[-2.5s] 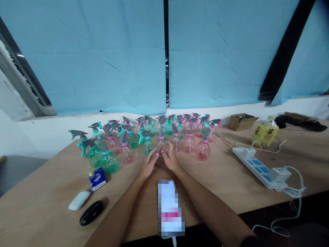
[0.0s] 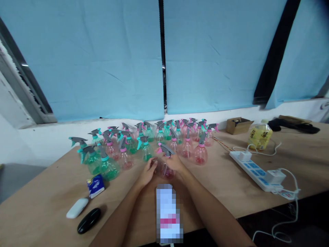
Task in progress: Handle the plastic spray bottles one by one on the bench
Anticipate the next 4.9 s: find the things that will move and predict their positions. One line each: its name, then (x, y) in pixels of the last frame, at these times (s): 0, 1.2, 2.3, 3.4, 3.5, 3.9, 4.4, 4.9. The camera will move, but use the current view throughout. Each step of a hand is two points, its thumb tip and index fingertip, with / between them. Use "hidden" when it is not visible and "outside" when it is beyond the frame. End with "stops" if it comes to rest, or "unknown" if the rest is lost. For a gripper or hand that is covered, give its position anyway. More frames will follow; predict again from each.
pink spray bottle: (168, 166) (167, 166) (163, 161) (163, 155) (162, 155) (160, 151) stops
left hand: (156, 161)/(158, 159) (159, 165)/(161, 165) (156, 162)/(157, 161) (158, 164)/(158, 164) (158, 164)/(158, 162) (158, 163)/(159, 158) (155, 162)/(155, 157) (150, 159)/(149, 154)
right hand: (163, 157)/(159, 153) (162, 156)/(160, 154) (161, 157)/(165, 145) (163, 156)/(169, 148) stops

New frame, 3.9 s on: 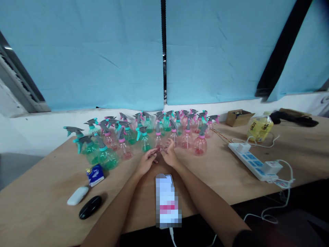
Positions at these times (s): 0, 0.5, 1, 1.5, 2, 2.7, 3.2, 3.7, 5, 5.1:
pink spray bottle: (174, 138) (174, 138) (174, 138) (173, 139) (172, 139) (172, 143) (169, 153) (167, 159) stops
left hand: (157, 154)/(158, 149) (153, 152)/(153, 148) (148, 150)/(147, 145) (148, 150)/(147, 144) (149, 151)/(149, 145) (150, 151)/(150, 145) (151, 151)/(150, 146) (154, 153)/(156, 152) stops

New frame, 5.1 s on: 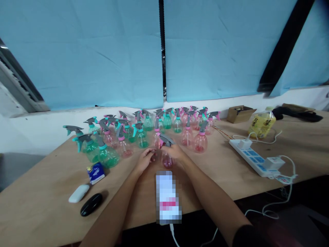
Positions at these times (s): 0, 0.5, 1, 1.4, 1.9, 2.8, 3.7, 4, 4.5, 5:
pink spray bottle: (168, 156) (168, 155) (168, 155) (169, 154) (168, 149) (170, 138) (168, 134) stops
right hand: (163, 148)/(160, 146) (162, 146)/(160, 144) (163, 146)/(161, 145) (162, 145)/(161, 145) (165, 144)/(170, 133) (172, 145)/(176, 133) (172, 143)/(173, 136) (177, 139)/(185, 129) stops

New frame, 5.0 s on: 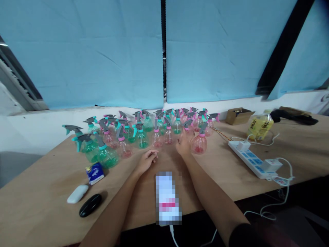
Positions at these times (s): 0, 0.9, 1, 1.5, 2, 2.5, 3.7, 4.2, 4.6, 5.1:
pink spray bottle: (187, 137) (181, 140) (179, 142) (171, 152) (170, 154) (170, 155) (170, 157) (169, 156) (170, 155) (179, 143)
left hand: (156, 153)/(158, 153) (156, 153)/(158, 153) (156, 153)/(158, 153) (156, 153)/(158, 153) (157, 153)/(158, 153) (157, 153)/(158, 153) (161, 160)/(163, 158) (161, 160)/(164, 159) (160, 160)/(163, 159) (159, 161)/(158, 155)
right hand: (178, 141)/(182, 129) (177, 139)/(179, 133) (176, 137)/(181, 132) (168, 142)/(166, 137) (165, 146)/(161, 145) (165, 146)/(164, 148) (166, 148)/(163, 149) (166, 147)/(164, 149) (165, 145)/(165, 146) (176, 140)/(182, 131)

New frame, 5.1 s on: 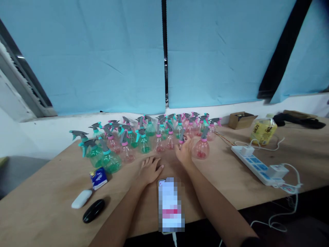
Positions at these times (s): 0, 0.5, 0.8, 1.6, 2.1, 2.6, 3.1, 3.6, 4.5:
pink spray bottle: (202, 148) (202, 148) (202, 148) (198, 150) (176, 158) (176, 160) stops
right hand: (178, 145)/(184, 136) (182, 146)/(187, 134) (182, 144)/(191, 132) (196, 140)/(204, 131) (172, 148)/(169, 144) (171, 151)/(169, 150) stops

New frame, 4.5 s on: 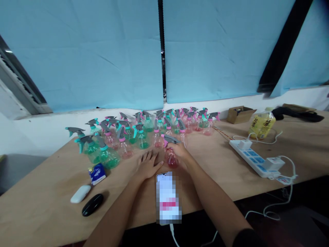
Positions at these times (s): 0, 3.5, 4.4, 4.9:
pink spray bottle: (173, 156) (196, 144) stops
green spray bottle: (108, 156) (155, 158) (165, 158) (166, 157)
right hand: (168, 146)/(167, 147) (158, 152)/(158, 137) (161, 149)/(157, 145) (162, 148)/(158, 145)

